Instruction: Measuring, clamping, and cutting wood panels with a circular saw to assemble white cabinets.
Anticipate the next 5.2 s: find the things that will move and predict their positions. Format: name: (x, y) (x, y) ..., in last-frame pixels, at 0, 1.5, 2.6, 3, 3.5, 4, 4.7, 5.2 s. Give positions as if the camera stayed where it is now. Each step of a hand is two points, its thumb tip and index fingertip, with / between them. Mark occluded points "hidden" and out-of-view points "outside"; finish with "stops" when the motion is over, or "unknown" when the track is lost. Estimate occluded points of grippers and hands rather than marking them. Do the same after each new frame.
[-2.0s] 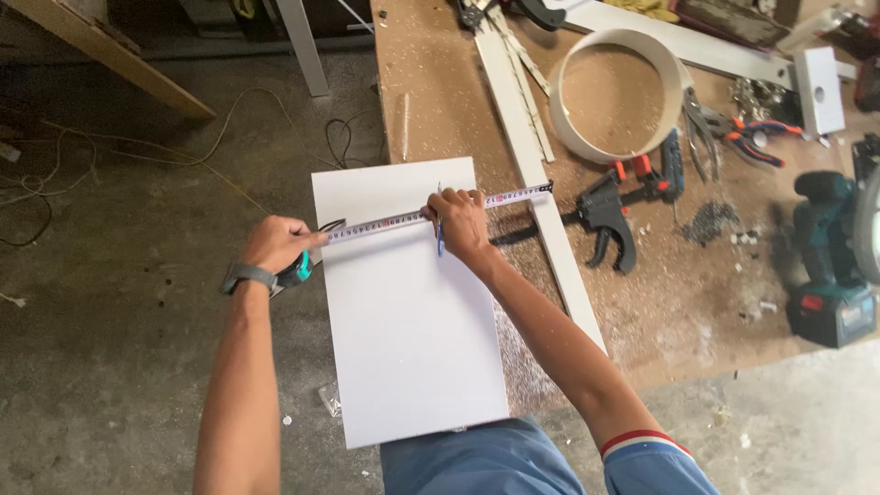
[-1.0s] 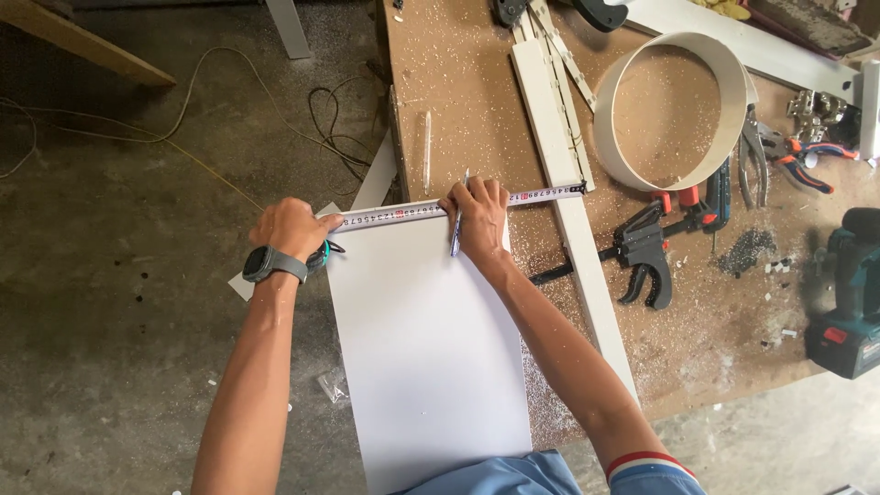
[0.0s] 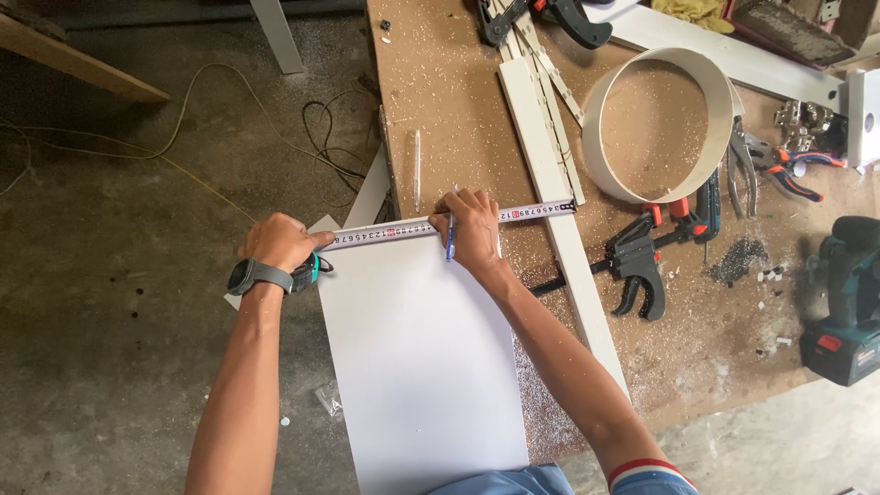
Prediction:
teal and black tape measure: (303, 268) (306, 266) (371, 419) (519, 436) (573, 393) stops
blue pen: (450, 234) (428, 209) (650, 368) (636, 397) outside (470, 448) (462, 459) (453, 465)
glossy white panel: (421, 353) (421, 353) (421, 353) (421, 353) (421, 353) (420, 325) (415, 336) (424, 349)
long white straightedge bar: (562, 231) (562, 231) (560, 250) (561, 241) (522, 344) (445, 294) (433, 306) (431, 318)
left hand: (333, 239)/(306, 258) (335, 237)/(313, 252) (390, 383)/(390, 390) (515, 405)/(519, 413) (505, 465)/(510, 455) (388, 482)/(388, 455) (415, 477)/(425, 450) (423, 478)/(428, 455)
right hand: (433, 215)/(441, 212) (398, 210)/(408, 221) (625, 345)/(662, 331) (618, 378)/(645, 363) outside/(562, 488) (456, 439)/(486, 416) (448, 456)/(476, 430) (437, 464)/(466, 437)

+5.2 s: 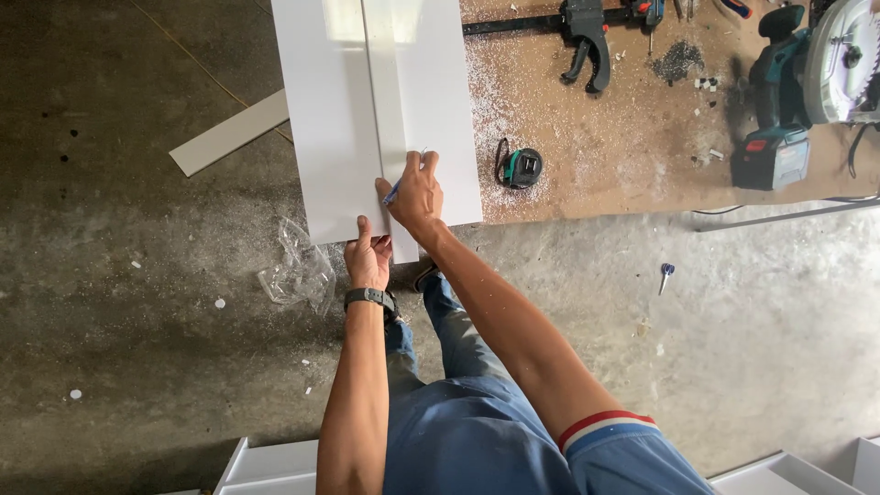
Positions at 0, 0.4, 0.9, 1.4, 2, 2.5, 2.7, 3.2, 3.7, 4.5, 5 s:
glossy white panel: (377, 91) (376, 90) (375, 84) (374, 86) (374, 85) (367, 85) (370, 87) (367, 93) (368, 95) (363, 79) (363, 77)
long white straightedge bar: (388, 83) (386, 80) (385, 74) (384, 78) (382, 76) (376, 75) (377, 79) (375, 86) (376, 88) (371, 70) (371, 66)
left hand: (362, 220)/(371, 220) (362, 219)/(374, 225) (404, 229)/(391, 216) (405, 230)/(392, 218) (344, 228)/(342, 224) (315, 218)/(320, 211) (314, 215)/(321, 208) (311, 215)/(313, 210) (370, 229)/(378, 234) (398, 225)/(391, 215) (398, 226)/(391, 216)

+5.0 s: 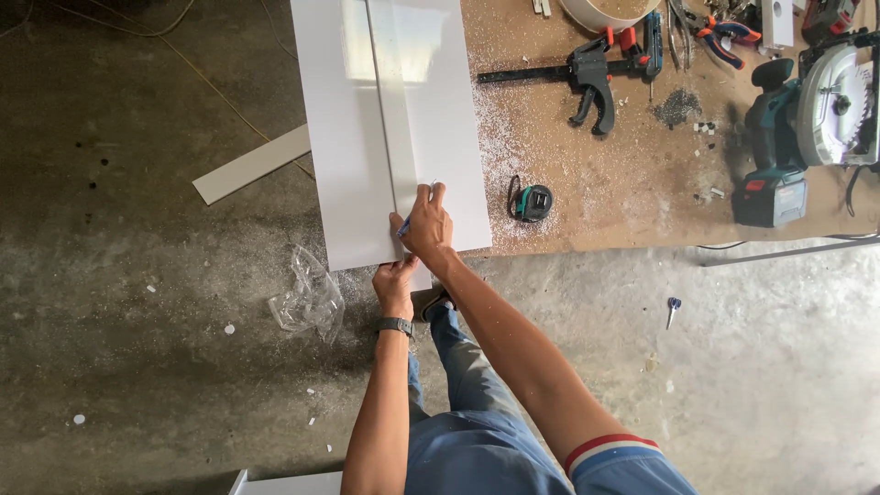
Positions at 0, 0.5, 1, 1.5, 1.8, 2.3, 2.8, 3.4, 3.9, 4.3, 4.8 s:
blue pen: (406, 224) (406, 225) (406, 226) (530, 214) (608, 208) (623, 205) stops
glossy white panel: (388, 118) (389, 118) (388, 118) (389, 123) (392, 125) (394, 123) (407, 122) (398, 130) stops
black bar clamp with orange pads: (587, 69) (587, 69) (587, 69) (587, 69) (587, 69) (594, 69) (649, 62) (494, 292) (465, 286) (451, 286) (454, 286)
left hand: (415, 256)/(408, 246) (415, 257)/(407, 248) (415, 255)/(406, 247) (415, 254)/(405, 243) (410, 257)/(397, 251) (399, 270)/(394, 268) (416, 260)/(405, 252) (419, 259)/(405, 248) (417, 257)/(405, 248) stops
right hand: (393, 216)/(426, 192) (395, 216)/(427, 193) (394, 216)/(425, 193) (538, 208)/(554, 180) (609, 212)/(639, 181) (562, 98)/(618, 61) (643, 83)/(640, 80) (503, 324)/(493, 309) (471, 315)/(464, 294) (452, 318)/(448, 303) (454, 315)/(458, 304)

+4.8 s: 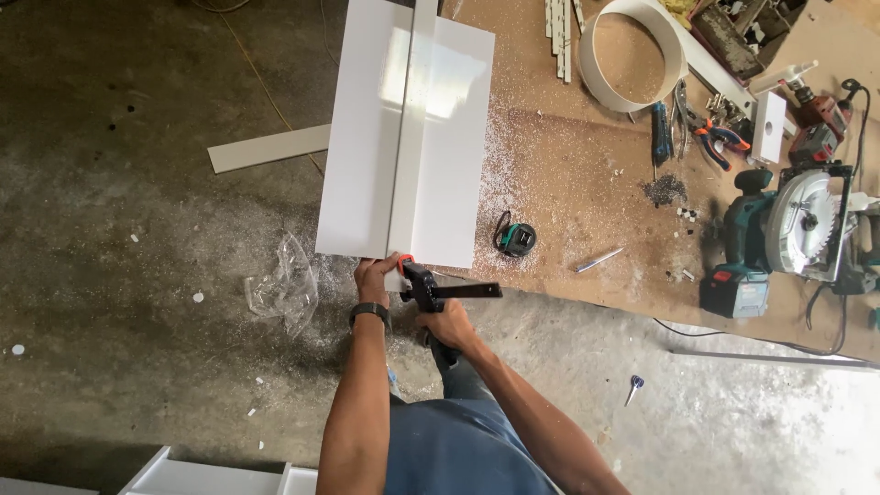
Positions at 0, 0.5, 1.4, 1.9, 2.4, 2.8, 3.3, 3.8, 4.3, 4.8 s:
black bar clamp with orange pads: (425, 292) (432, 292) (411, 277) stops
left hand: (395, 254)/(388, 244) (398, 256)/(377, 236) (388, 255)/(371, 238) (387, 256)/(367, 239) stops
right hand: (419, 320)/(425, 310) (428, 323)/(432, 297) (402, 310)/(410, 281) (404, 301)/(403, 288) (403, 302)/(403, 284) (398, 317)/(402, 301) (391, 309)/(399, 305) (392, 308)/(407, 307) (391, 310)/(406, 315) (393, 335)/(401, 328)

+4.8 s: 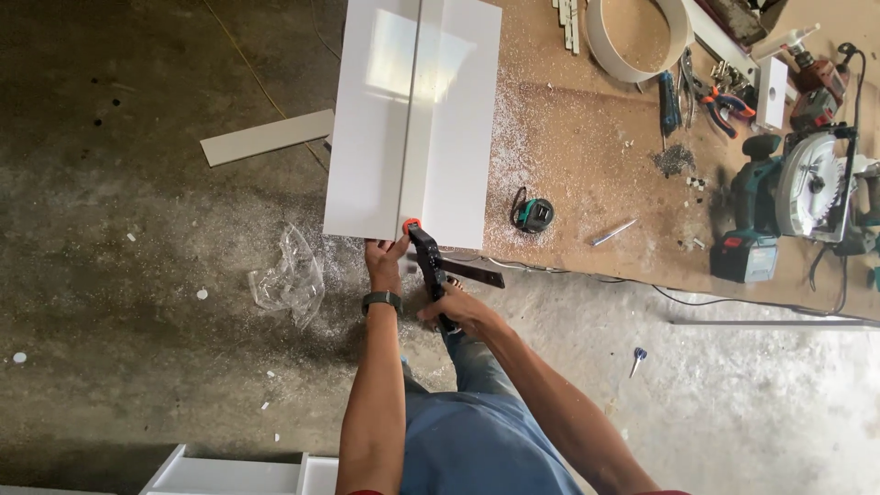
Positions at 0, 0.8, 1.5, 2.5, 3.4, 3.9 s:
long white straightedge bar: (422, 98) (422, 98) (425, 95) (420, 87) (424, 78) (424, 74)
left hand: (409, 237)/(381, 217) (409, 236)/(383, 217) (408, 238)/(380, 220) (338, 149)/(316, 142) (388, 62)/(353, 49) (388, 65)/(346, 55)
right hand: (419, 315)/(425, 308) (413, 303)/(433, 309) (418, 301)/(440, 305) (403, 85)/(448, 60) (411, 91)/(447, 58) (413, 87)/(446, 53)

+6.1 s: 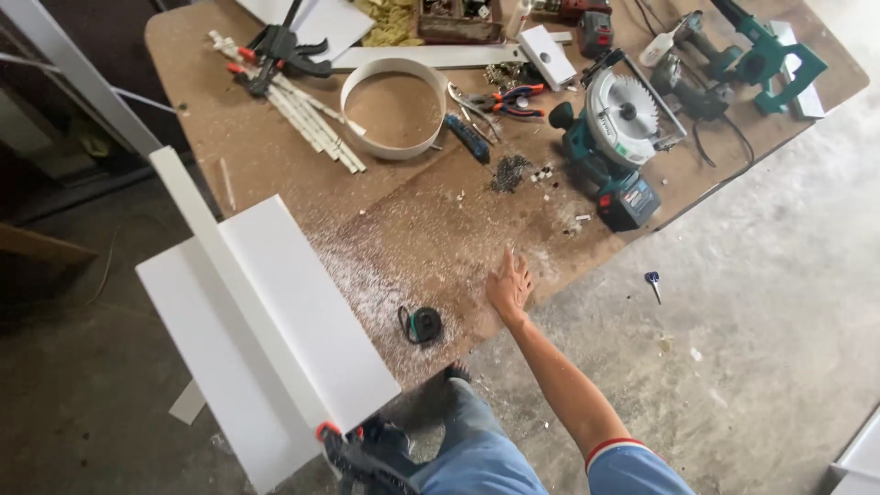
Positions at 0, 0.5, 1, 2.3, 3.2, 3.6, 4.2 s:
glossy white panel: (265, 337) (265, 337) (265, 337) (265, 337) (296, 332) (277, 334) (268, 323)
long white straightedge bar: (253, 309) (253, 309) (253, 309) (253, 309) (269, 293) (260, 291) (250, 290)
right hand: (491, 273)/(510, 243) (499, 163)/(512, 140) (465, 159)/(478, 127) (451, 330)/(465, 298) (524, 294)/(526, 254) (283, 86)/(306, 60) (262, 76)/(281, 92)

